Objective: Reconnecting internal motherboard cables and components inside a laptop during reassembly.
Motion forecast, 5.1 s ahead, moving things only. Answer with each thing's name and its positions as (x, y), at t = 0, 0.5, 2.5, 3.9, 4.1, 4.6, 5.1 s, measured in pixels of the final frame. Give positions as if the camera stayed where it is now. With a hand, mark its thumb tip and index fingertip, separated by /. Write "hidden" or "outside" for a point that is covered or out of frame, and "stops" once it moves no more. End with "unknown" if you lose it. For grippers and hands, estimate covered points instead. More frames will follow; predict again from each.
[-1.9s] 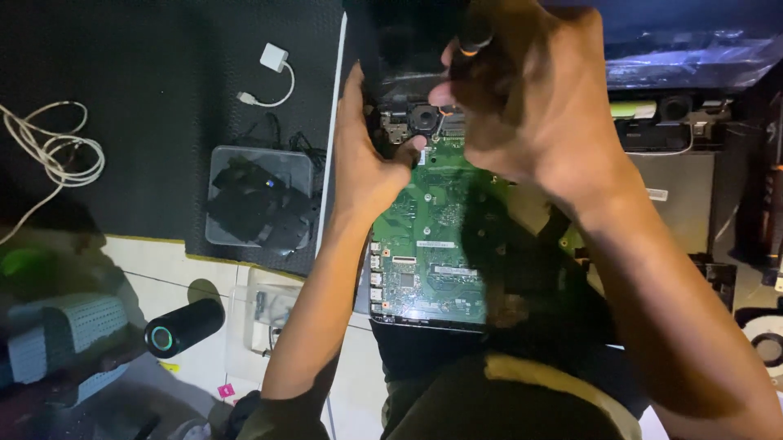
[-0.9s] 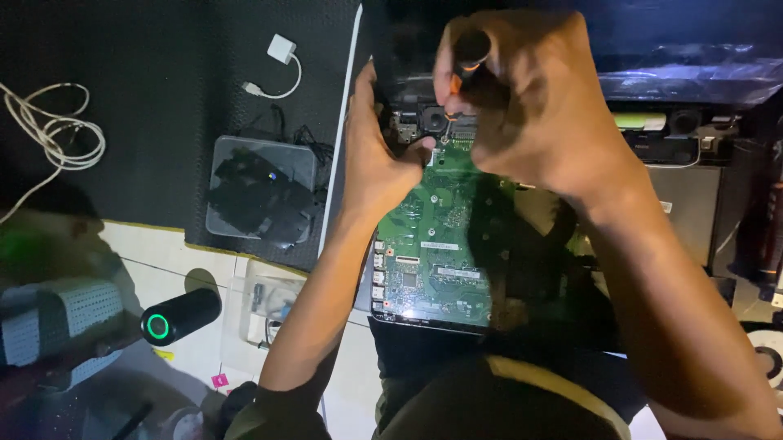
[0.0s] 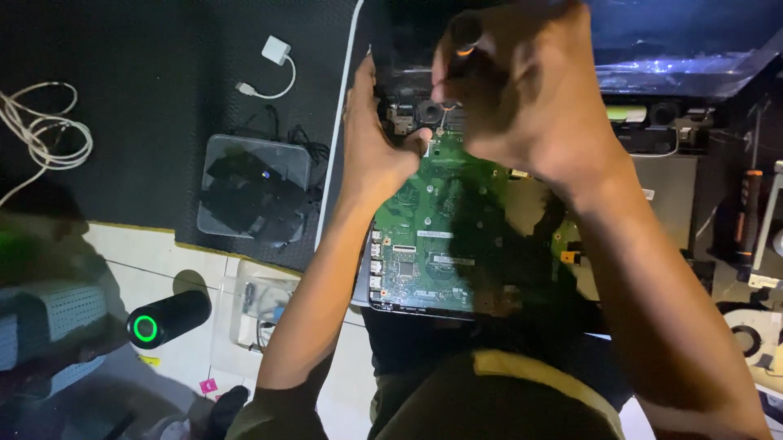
orange and black screwdriver: (459, 59) hidden (738, 222) stops
small blue cleaning brush: hidden (625, 248) (625, 248) (619, 248) (622, 253) (631, 248) (674, 235)
left hand: (422, 136)/(378, 55) (446, 127)/(367, 57) (445, 123)/(379, 56) (464, 358)/(469, 361) (467, 346)/(468, 353) (451, 379)/(441, 383) (440, 363)/(452, 365)
right hand: (456, 104)/(440, 75) (745, 188)/(732, 154) unknown

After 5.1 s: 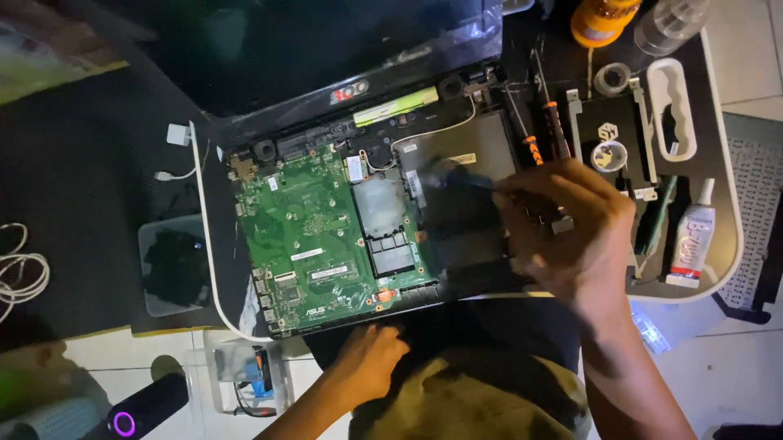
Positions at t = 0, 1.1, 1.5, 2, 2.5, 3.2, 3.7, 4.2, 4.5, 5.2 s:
small blue cleaning brush: (480, 182) (513, 160) (524, 153) (511, 129) (511, 163) (502, 161) (514, 158) (509, 152) (515, 154) (523, 123)
left hand: (379, 365)/(394, 363) (385, 352)/(407, 327) (390, 338)/(399, 337) (317, 319)/(295, 330) (202, 126)/(193, 121) (238, 126)/(204, 121) (250, 124)/(221, 124) (254, 124)/(224, 129) (252, 127)/(215, 116) (235, 119)/(201, 113)
right hand: (505, 196)/(500, 188) (546, 112)/(525, 125) (545, 129)/(530, 142) (545, 116)/(517, 128) (543, 170)/(506, 180) (525, 187)/(501, 172) (524, 190)/(506, 170) (527, 195)/(507, 170) (522, 187)/(512, 175) (544, 149)/(515, 147)

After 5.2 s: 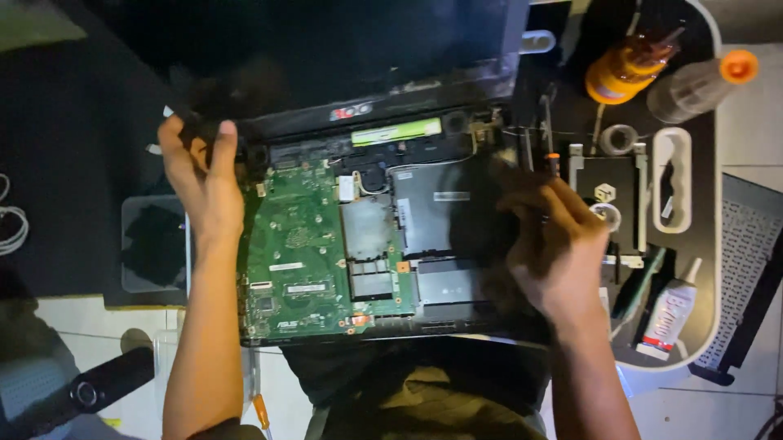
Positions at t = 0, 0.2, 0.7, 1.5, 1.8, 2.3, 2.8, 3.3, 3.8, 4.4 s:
small blue cleaning brush: (520, 181) (544, 191) (497, 157) (482, 179) (489, 182) (492, 185) (515, 181) (522, 188) (527, 187) (526, 167)
left hand: (226, 128)/(193, 115) (227, 126)/(194, 112) (225, 127)/(192, 111) (233, 129)/(196, 112) (235, 130)/(201, 116) (245, 127)/(210, 106) (255, 133)/(217, 114) (259, 134)/(221, 119) (254, 134)/(221, 125) (248, 134)/(209, 110)
right hand: (537, 210)/(508, 204) (550, 241)/(530, 205) (532, 167)/(492, 162) (498, 182)/(484, 189) (509, 194)/(490, 196) (487, 211)/(473, 211) (507, 210)/(504, 203) (525, 218)/(510, 218) (515, 222)/(515, 221) (527, 210)/(512, 192)

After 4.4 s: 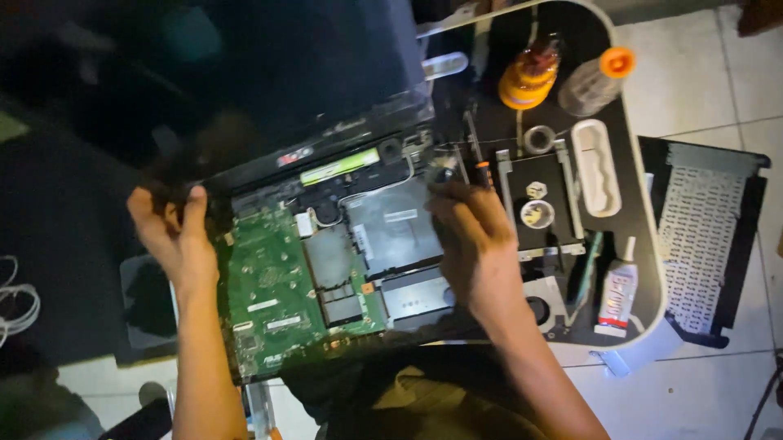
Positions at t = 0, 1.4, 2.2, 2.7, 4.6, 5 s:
small blue cleaning brush: (440, 183) (412, 169) (432, 188) (412, 209) (307, 262) (313, 260)
left hand: (197, 194)/(162, 178) (186, 191)/(145, 183) (181, 192)/(148, 189) (187, 191)/(146, 184) (194, 187)/(135, 178) (197, 186)/(137, 177)
right hand: (451, 220)/(432, 208) (428, 172)/(401, 171) (441, 188)/(425, 182) (428, 226)/(406, 210) (303, 264)/(304, 274) (317, 253)/(307, 260)

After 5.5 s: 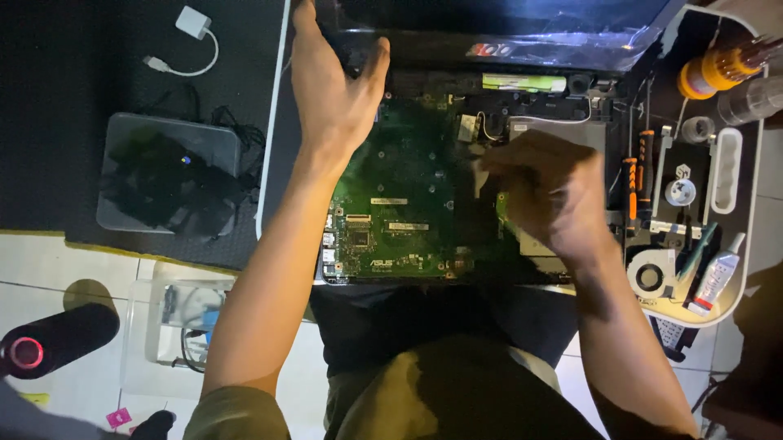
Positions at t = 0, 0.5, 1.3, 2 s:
right hand: (509, 157)/(492, 158) (532, 156)/(496, 167) (500, 171)/(478, 175) (515, 174)/(480, 175)

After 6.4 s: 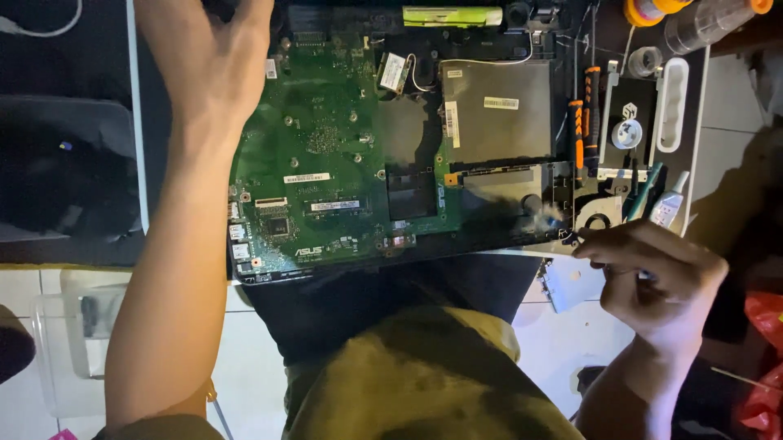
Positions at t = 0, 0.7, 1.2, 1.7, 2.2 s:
small blue cleaning brush: (575, 240) (526, 226) (567, 200) (621, 219) (642, 152)
right hand: (626, 245)/(584, 254) (561, 231)/(526, 235) (603, 219)/(566, 220) (626, 212)/(603, 221) (647, 170)/(652, 161)

